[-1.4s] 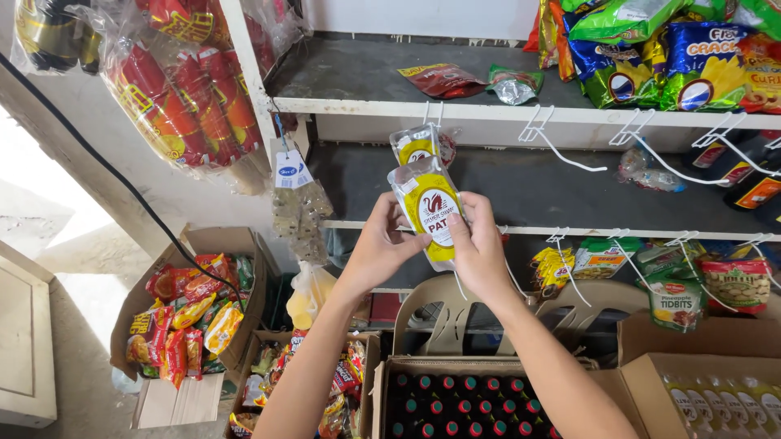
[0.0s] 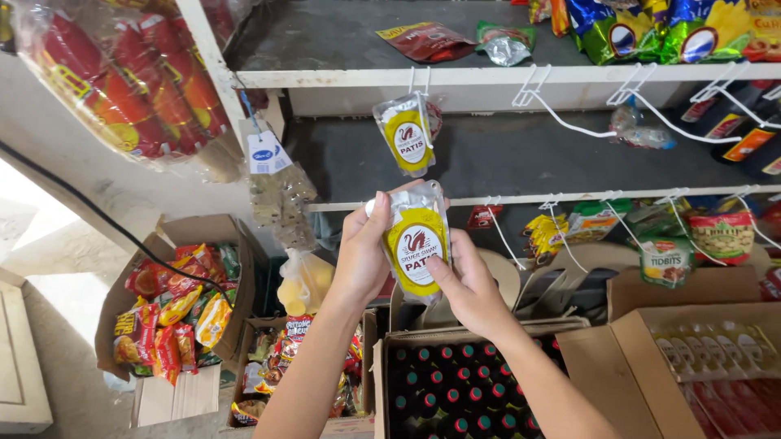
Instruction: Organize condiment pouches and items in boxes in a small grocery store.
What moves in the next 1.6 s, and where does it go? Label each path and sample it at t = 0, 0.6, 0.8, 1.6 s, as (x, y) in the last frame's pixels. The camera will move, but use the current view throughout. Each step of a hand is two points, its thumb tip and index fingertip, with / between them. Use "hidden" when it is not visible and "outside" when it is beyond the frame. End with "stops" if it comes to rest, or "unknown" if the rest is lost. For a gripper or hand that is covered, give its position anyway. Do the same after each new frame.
yellow Patis fish sauce pouches: (416, 244) (455, 261) (454, 262) (650, 430)
left hand: (382, 192)/(423, 182) (419, 213)/(457, 207) (409, 217)/(444, 204) (654, 409)/(688, 430)
right hand: (429, 260)/(426, 239) (472, 299)/(454, 274) (484, 304)/(464, 274) (654, 371)/(646, 361)

